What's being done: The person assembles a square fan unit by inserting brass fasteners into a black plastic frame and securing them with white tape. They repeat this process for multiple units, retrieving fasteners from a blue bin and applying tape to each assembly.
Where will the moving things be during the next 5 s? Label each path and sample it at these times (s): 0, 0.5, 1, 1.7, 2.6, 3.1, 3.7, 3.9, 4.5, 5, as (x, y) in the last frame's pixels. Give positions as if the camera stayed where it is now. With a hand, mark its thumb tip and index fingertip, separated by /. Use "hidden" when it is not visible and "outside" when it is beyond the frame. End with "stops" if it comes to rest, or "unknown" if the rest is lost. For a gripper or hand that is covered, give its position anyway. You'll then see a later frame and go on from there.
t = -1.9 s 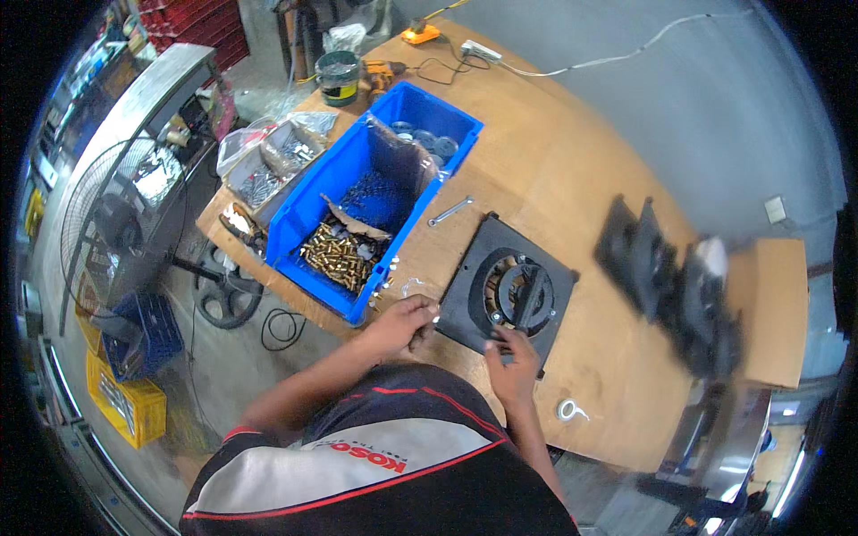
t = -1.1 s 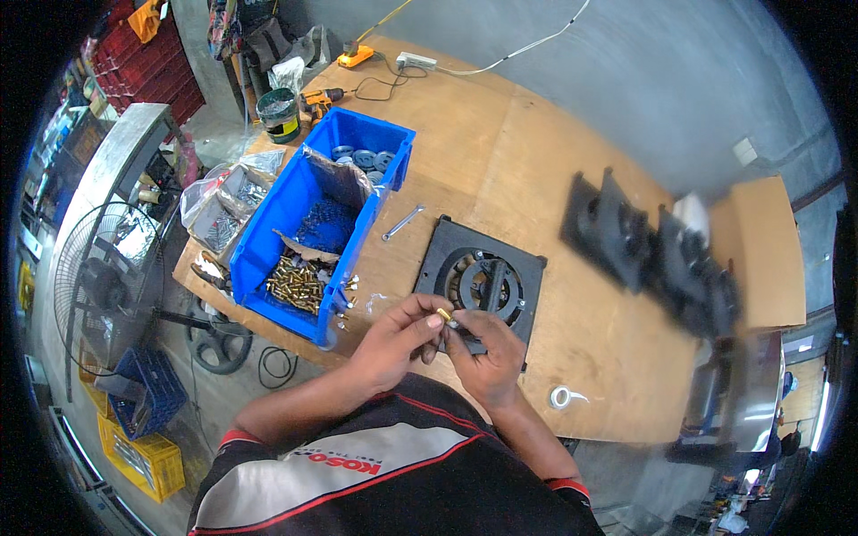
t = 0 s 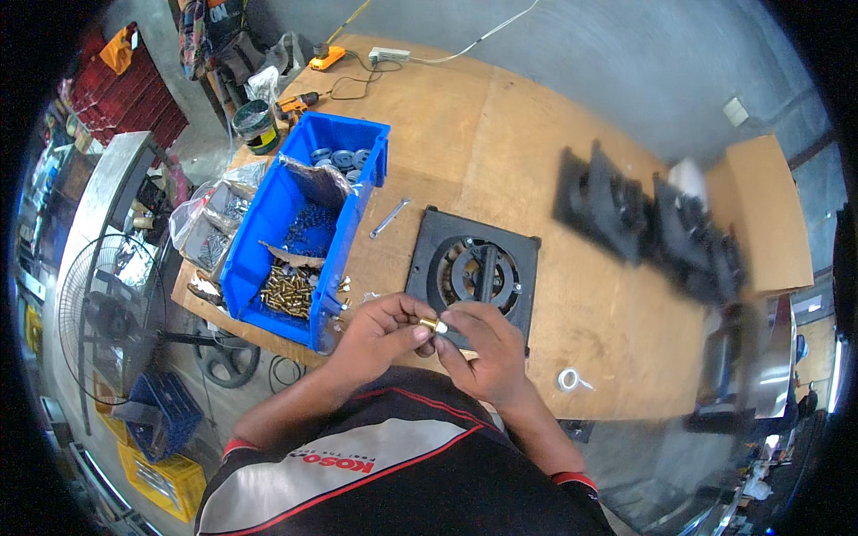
black square frame with round hub: (473, 276) (473, 276) (473, 276) (473, 276) (473, 276) (473, 276) (473, 276) (473, 276) (498, 282) (497, 280)
brass fitting with white tape: (433, 324) (448, 331) (480, 325) (423, 306) (486, 353) (527, 358) (478, 355) (474, 355) (519, 332) (519, 321)
round silver metal disc: hidden hidden hidden hidden hidden hidden (474, 337) (476, 337) (525, 319) (519, 309)
left hand: (426, 333)/(432, 320) (436, 345)/(443, 322) (301, 239)/(303, 235) (396, 301)/(400, 293) (376, 165)/(373, 160) (331, 173)/(330, 168) (470, 344)/(476, 331) (471, 336)/(482, 326) (530, 325)/(537, 314) (508, 324)/(527, 305)
right hand: (440, 339)/(449, 314) (453, 328)/(447, 342) (485, 329)/(485, 333) (427, 320)/(433, 304) (479, 359)/(484, 349) (522, 363)/(529, 354) (472, 356)/(475, 351) (466, 357)/(471, 351) (516, 332)/(519, 326) (517, 324)/(521, 316)

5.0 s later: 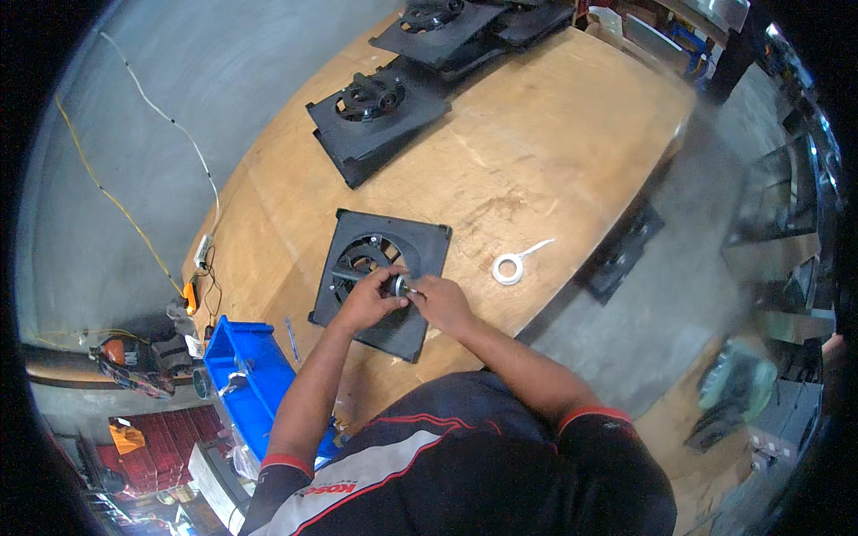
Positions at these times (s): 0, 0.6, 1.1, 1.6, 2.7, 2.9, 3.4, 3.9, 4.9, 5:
brass fitting with white tape: (412, 291) (414, 272) (417, 266) (413, 273) stops
round silver metal disc: (399, 285) (404, 270) (403, 266) (400, 271) (405, 272) stops
left hand: (405, 305)/(403, 272) (409, 289)/(405, 255) (410, 285)/(406, 251) (407, 289)/(403, 256) (413, 293)/(407, 259) stops
right hand: (411, 295)/(410, 285) (412, 266)/(422, 280) (412, 272)/(414, 263) (411, 280)/(410, 271) (418, 279)/(421, 272) (417, 279)/(420, 272) (418, 271)/(427, 274) (415, 272)/(424, 272) (416, 265)/(423, 283) (418, 269)/(428, 283)

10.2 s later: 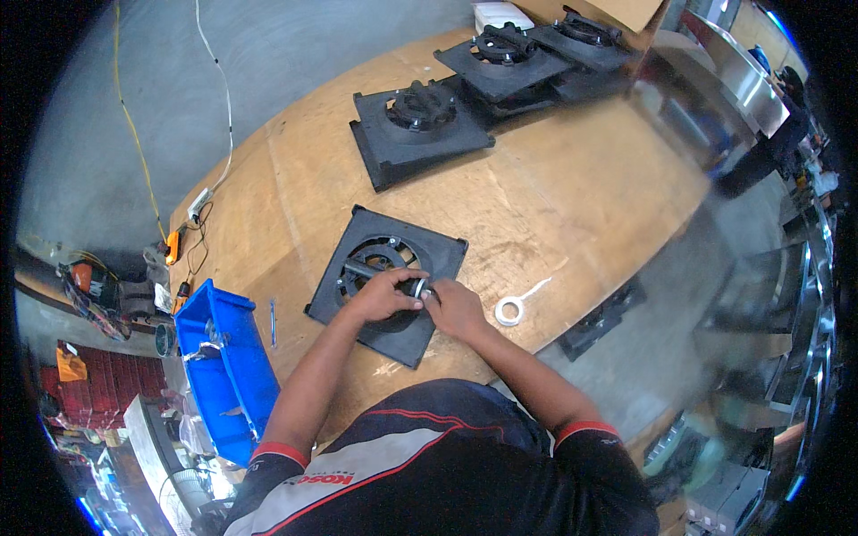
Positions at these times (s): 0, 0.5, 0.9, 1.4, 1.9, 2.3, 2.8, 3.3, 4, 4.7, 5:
black square frame with round hub: (386, 281) (389, 279) (390, 280) (384, 281) (384, 281) (389, 282) (396, 281) (603, 335) (643, 349) (628, 292) (625, 291)
brass fitting with white tape: (426, 292) (430, 290) (433, 290) (445, 285) (441, 285) hidden hidden hidden hidden hidden hidden
left hand: (419, 308)/(425, 276) (422, 307)/(428, 274) (422, 307)/(428, 275) (550, 423)/(616, 375) (536, 498)/(595, 477) outside/(543, 533) (304, 341)/(299, 333) (415, 278)/(413, 267) (667, 221)/(670, 197) (672, 229)/(671, 199) (674, 228)/(673, 198)
right hand: (428, 288)/(436, 295) (428, 286)/(433, 296) (429, 286)/(432, 299) (445, 279)/(441, 297) (453, 278)/(451, 292) (393, 279)/(400, 265) (389, 282)/(388, 268) (632, 381)/(644, 344) (643, 355)/(644, 346) (618, 294)/(616, 294) (614, 294)/(613, 295)

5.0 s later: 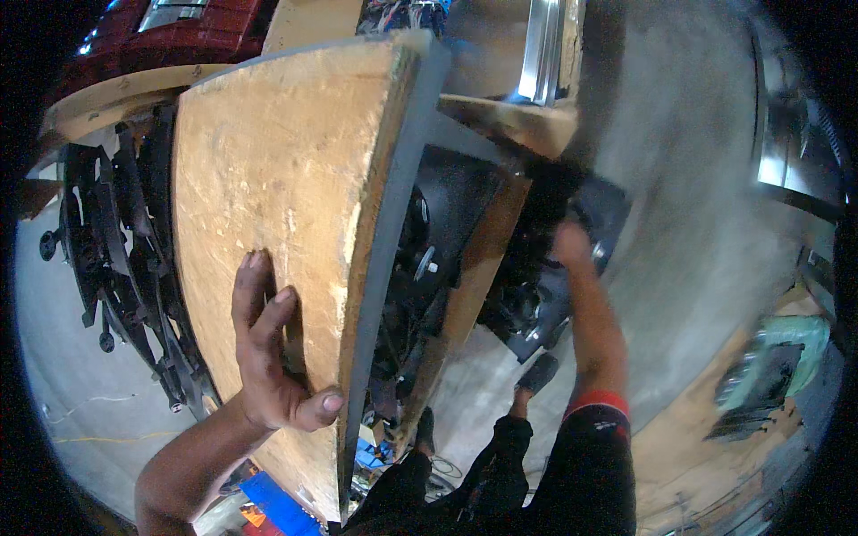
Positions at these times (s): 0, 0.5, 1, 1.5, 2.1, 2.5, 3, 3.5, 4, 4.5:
black square frame with round hub: (184, 376) (184, 376) (184, 376) (184, 376) (189, 350) (189, 378) (290, 445) (288, 477) stops
left hand: (342, 395)/(287, 288) (351, 365)/(300, 269) (411, 358)/(362, 271) (288, 478)/(282, 468) (392, 519)/(398, 515) (412, 535)/(418, 535) (297, 534)/(297, 531) (280, 523)/(278, 519) (287, 528)/(285, 524) (289, 499)/(286, 495)
right hand: (559, 237)/(560, 236) (519, 267)/(525, 253) (568, 423)/(572, 419) (422, 464)/(428, 451) (185, 356)/(187, 341) (178, 384)/(177, 378) (283, 466)/(276, 455) (282, 498)/(278, 491) (310, 493)/(312, 488) (307, 495)/(305, 489)

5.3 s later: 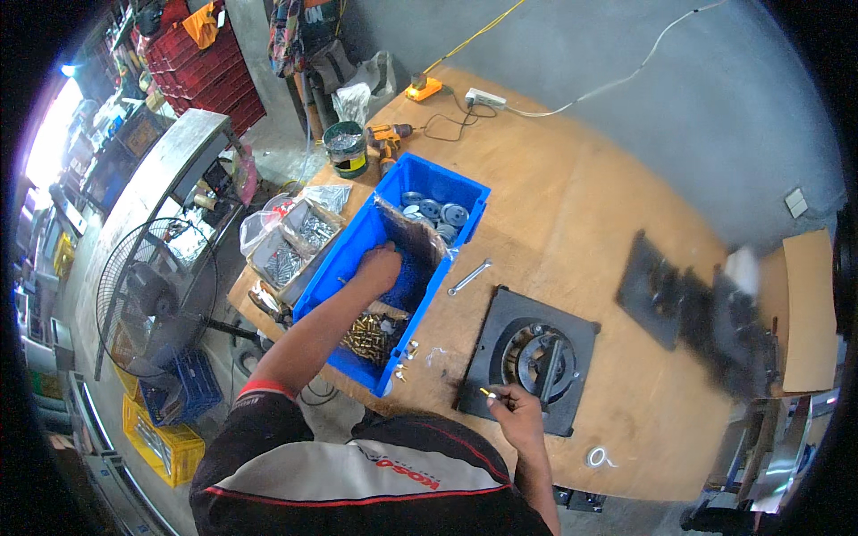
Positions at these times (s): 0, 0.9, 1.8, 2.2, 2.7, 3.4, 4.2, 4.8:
black square frame with round hub: (531, 359) (531, 359) (531, 359) (531, 359) (531, 359) (555, 374) stops
brass fitting with white tape: (488, 393) (489, 386) (544, 400) (552, 413) (529, 435) (562, 424) (564, 409) (566, 411)
round silver metal disc: hidden hidden hidden (479, 241) (531, 414) (575, 410) (573, 402) (572, 404)
left hand: (390, 268)/(392, 262) (479, 388)/(480, 373) (421, 207)/(420, 206) (467, 239)/(471, 230) (521, 417)/(537, 409) (568, 418)/(584, 407) (563, 414)/(576, 402) (561, 415)/(577, 403)
right hand: (489, 401)/(491, 392) (491, 394)/(493, 375) (539, 407)/(547, 394) (547, 417)/(554, 409) (523, 436)/(531, 431) (558, 425)/(563, 418) (563, 413)/(567, 404) (564, 417)/(566, 407)

